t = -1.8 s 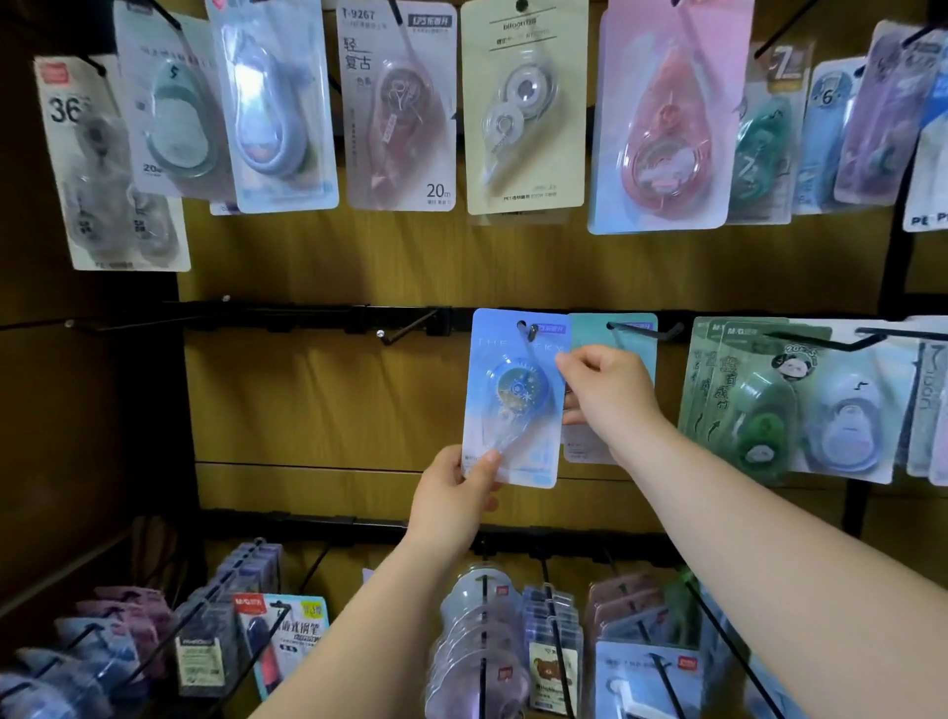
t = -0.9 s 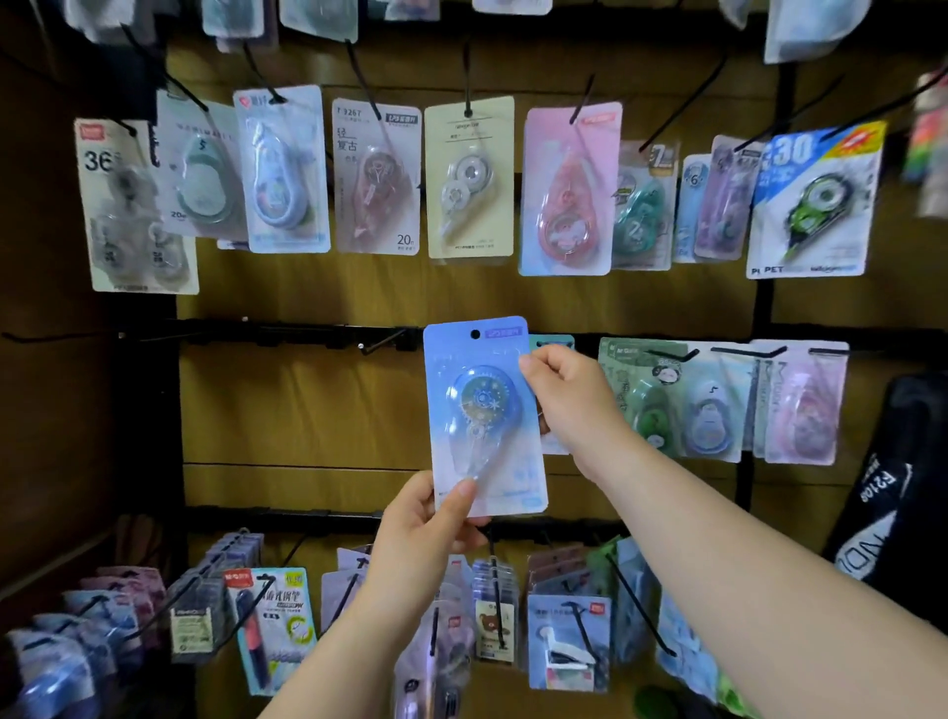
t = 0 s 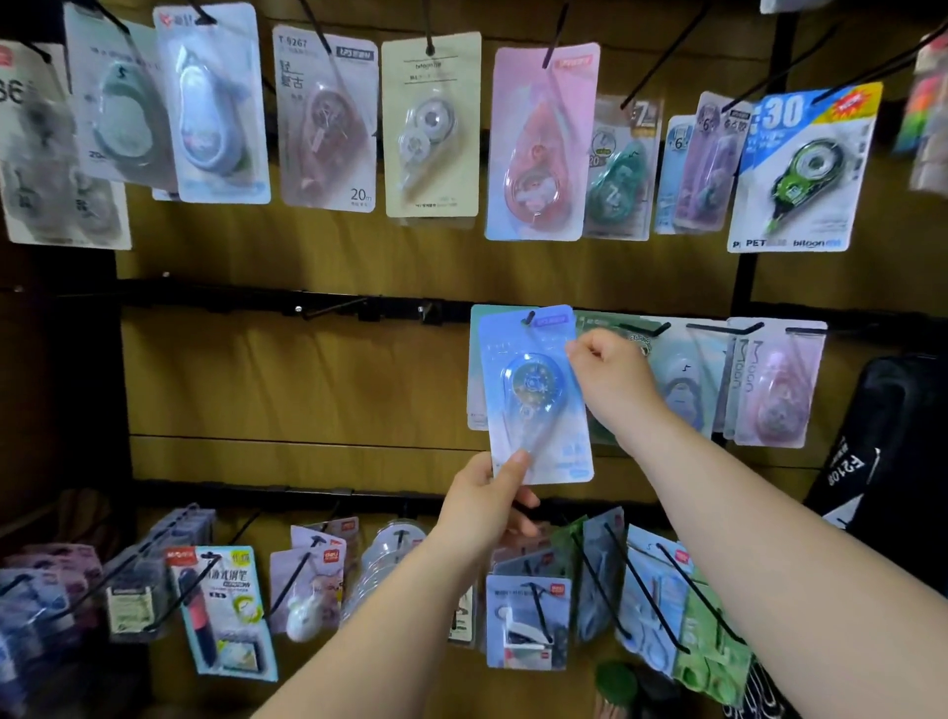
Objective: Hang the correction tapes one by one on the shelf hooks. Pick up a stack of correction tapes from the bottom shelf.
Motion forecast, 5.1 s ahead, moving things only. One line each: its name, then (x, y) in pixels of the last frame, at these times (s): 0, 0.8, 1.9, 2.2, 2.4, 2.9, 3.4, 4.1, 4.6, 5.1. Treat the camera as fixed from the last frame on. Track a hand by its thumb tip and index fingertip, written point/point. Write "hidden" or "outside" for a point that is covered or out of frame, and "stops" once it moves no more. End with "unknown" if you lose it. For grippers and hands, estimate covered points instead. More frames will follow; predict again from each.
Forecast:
blue correction tape pack: (535, 396) (500, 369) hidden hidden hidden hidden hidden hidden hidden hidden
left hand: (521, 443)/(530, 467) (479, 406)/(482, 434) outside outside outside outside outside outside outside outside
right hand: (570, 337)/(568, 364) (538, 348)/(531, 362) outside outside outside outside outside outside outside outside

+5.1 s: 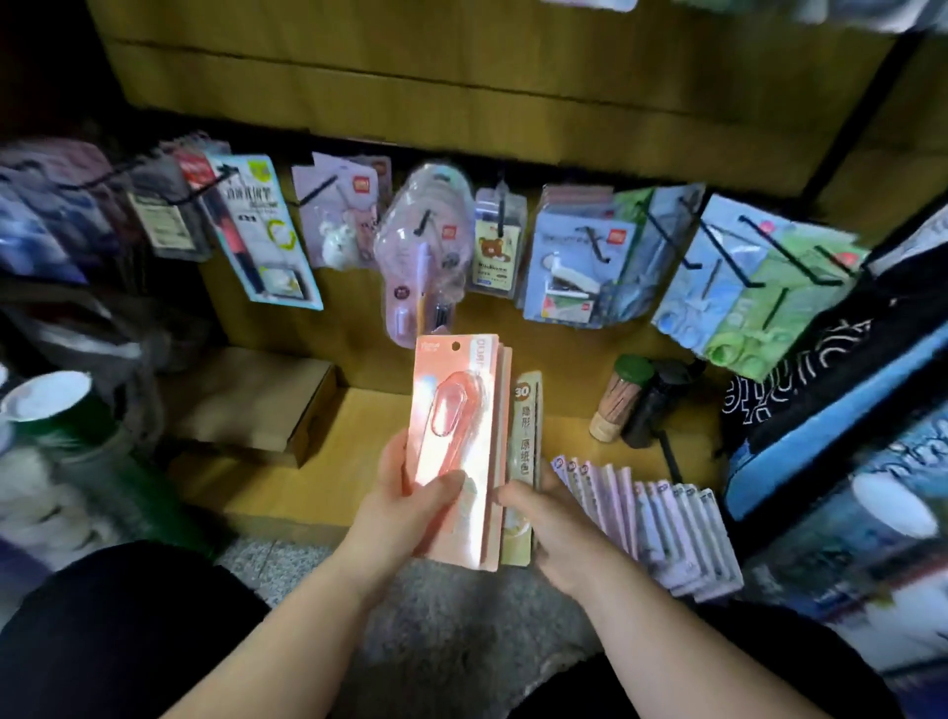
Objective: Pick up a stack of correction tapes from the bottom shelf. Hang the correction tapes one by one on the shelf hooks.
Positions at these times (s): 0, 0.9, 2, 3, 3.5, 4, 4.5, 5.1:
orange correction tape pack: (452, 445) (505, 30) outside outside outside outside outside outside
orange correction tape pack: (499, 452) (578, 114) outside outside (365, 37) (341, 60) (344, 58) outside
orange correction tape pack: (508, 445) (590, 142) hidden outside outside outside outside outside
yellow cartoon correction tape pack: (523, 463) (596, 171) hidden hidden hidden (430, 105) (435, 104) (389, 43)
left hand: (464, 461)/(435, 422) (598, 108)/(513, 110) (506, 40)/outside outside outside (326, 13)/(296, 1) (329, 0)/outside outside
right hand: (475, 490)/(481, 451) outside/(626, 11) outside outside outside outside outside outside

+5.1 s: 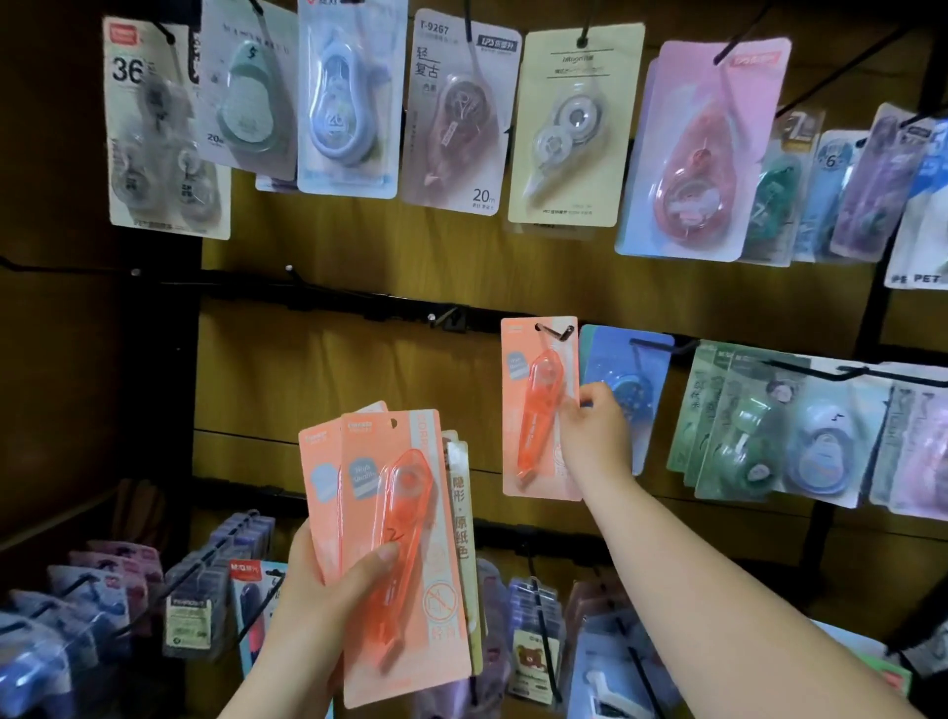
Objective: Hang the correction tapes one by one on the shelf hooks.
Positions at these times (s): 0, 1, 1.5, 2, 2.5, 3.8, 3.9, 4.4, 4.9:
orange correction tape pack: (400, 551) (484, 581) (536, 559) (644, 497) (626, 478) (558, 418) stops
orange correction tape pack: (323, 497) (420, 557) (462, 623) (438, 656) (423, 667) (321, 637) (357, 665) (502, 707) (597, 614)
yellow cartoon correction tape pack: (461, 541) (522, 482) (503, 706) (491, 573) (488, 579) (426, 593) (447, 593) (503, 517) (428, 595)
yellow cartoon correction tape pack: hidden hidden hidden (465, 451) (464, 461) (413, 473) (437, 472) (412, 506) (384, 545)
left hand: (417, 585)/(380, 489) (487, 550)/(417, 497) (483, 575)/(416, 496) (443, 566)/(402, 507) (441, 578)/(398, 518) (391, 628)/(353, 519) (408, 635)/(370, 527) (482, 630)/(424, 526) (487, 688)/(406, 497)
right hand: (566, 387)/(562, 399) (491, 508)/(499, 516) (541, 490)/(543, 502) (626, 418)/(624, 427) (621, 399)/(621, 412) (433, 501)/(434, 469) (428, 507)/(453, 448) (450, 534)/(446, 502) (519, 478)/(527, 485)

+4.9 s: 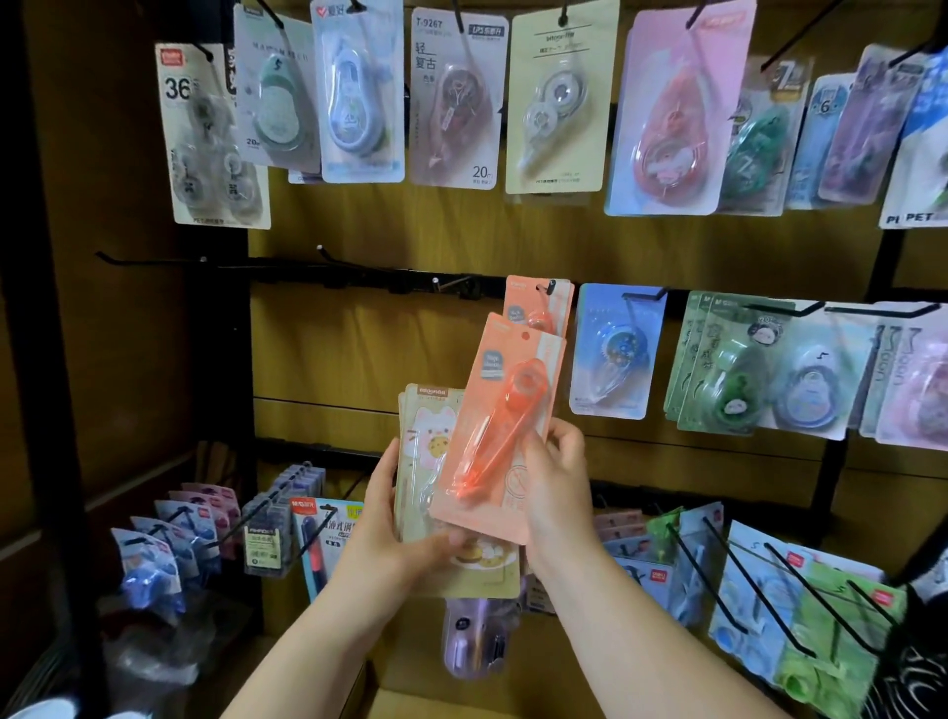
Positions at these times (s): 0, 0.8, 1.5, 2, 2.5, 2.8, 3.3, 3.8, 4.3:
orange correction tape pack: (498, 427) (576, 383) (563, 371) (517, 348) (502, 327) stops
yellow cartoon correction tape pack: (440, 497) (431, 478) (427, 470) (380, 446) (381, 444) (407, 430) (449, 396) (441, 371) (469, 361)
yellow cartoon correction tape pack: (404, 460) hidden hidden (441, 437) (399, 542) (423, 537) (405, 482) (361, 473) (364, 481)
left hand: (482, 554)/(423, 429) (445, 525)/(410, 458) (449, 516)/(411, 454) (391, 501)/(377, 440) (396, 496)/(375, 441) (418, 477)/(397, 434) (435, 465)/(403, 431) (361, 470)/(344, 445) (364, 480)/(344, 453)
right hand: (517, 413)/(523, 418) (606, 376)/(609, 365) (597, 356)/(597, 351) (569, 355)/(565, 369) (532, 381)/(538, 370) (442, 426)/(443, 416) (490, 392)/(482, 381) (483, 346)/(473, 335) (509, 330)/(497, 320)

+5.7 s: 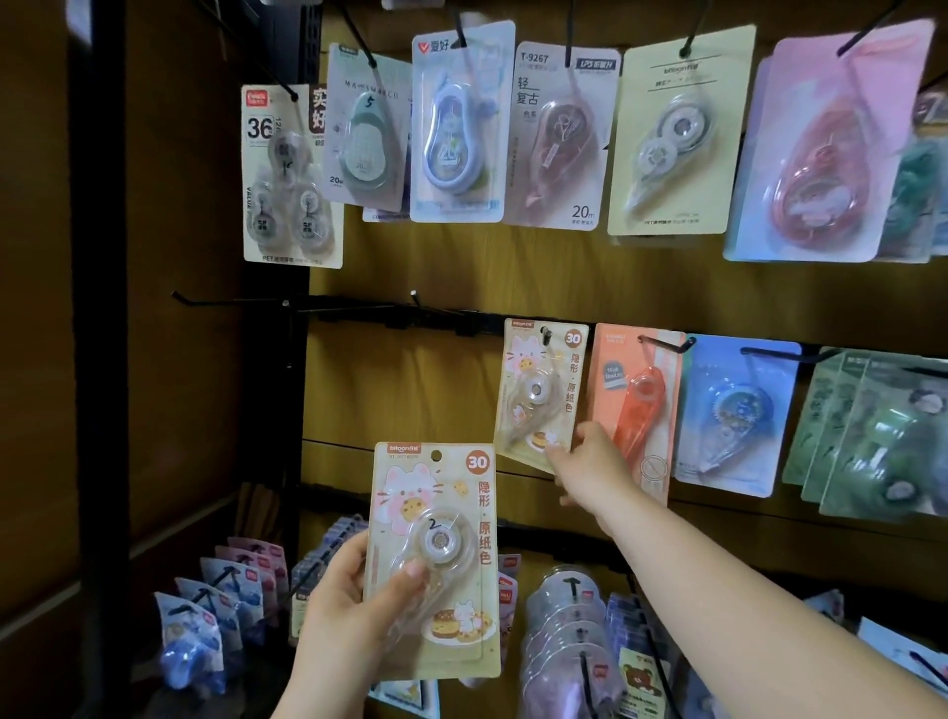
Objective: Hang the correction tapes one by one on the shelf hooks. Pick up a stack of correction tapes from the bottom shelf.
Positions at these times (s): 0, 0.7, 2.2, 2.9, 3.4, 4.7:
yellow cartoon correction tape pack: (541, 394) (568, 348) (568, 348) hidden hidden hidden
yellow cartoon correction tape pack: (432, 559) (531, 499) (540, 414) (539, 400) (543, 392) (543, 392)
left hand: (427, 561)/(413, 530) (514, 505)/(456, 449) (500, 466)/(496, 437) (494, 445)/(493, 434) (543, 641)/(584, 661) outside
right hand: (546, 440)/(557, 427) (564, 428)/(555, 407) (576, 370)/(569, 354) (568, 370)/(570, 362) (637, 556)/(635, 560) outside

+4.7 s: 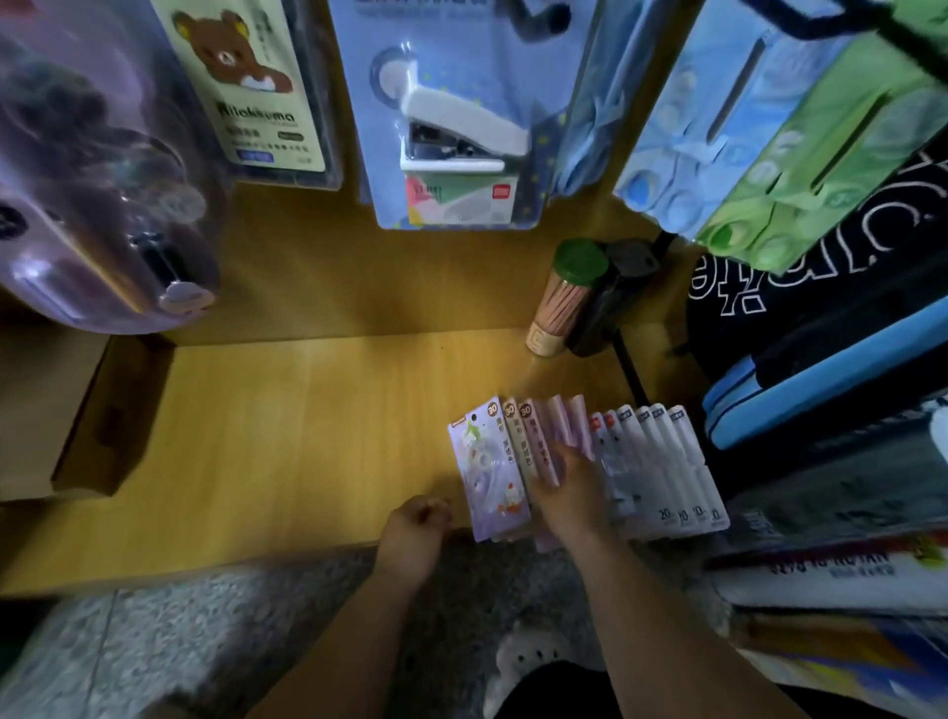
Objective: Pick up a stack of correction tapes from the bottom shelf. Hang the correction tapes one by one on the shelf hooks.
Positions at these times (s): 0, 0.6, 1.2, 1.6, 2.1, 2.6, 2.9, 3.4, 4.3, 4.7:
purple cartoon correction tape pack: (489, 468) (481, 466) (485, 474) (448, 455) (363, 539) hidden hidden hidden hidden hidden
yellow cartoon correction tape pack: (518, 448) (513, 445) (520, 447) (495, 423) (432, 433) hidden hidden hidden hidden hidden
pink cartoon correction tape pack: (538, 442) (530, 441) (535, 443) (507, 428) (452, 437) hidden hidden hidden hidden hidden
left hand: (442, 501)/(457, 513) (469, 485)/(474, 471) (470, 502)/(471, 479) (430, 488)/(452, 486) (375, 585)/(407, 572) unknown
right hand: (523, 468)/(537, 442) (501, 478)/(536, 436) (499, 483)/(511, 453) (459, 464)/(470, 443) (396, 504)/(404, 443) unknown

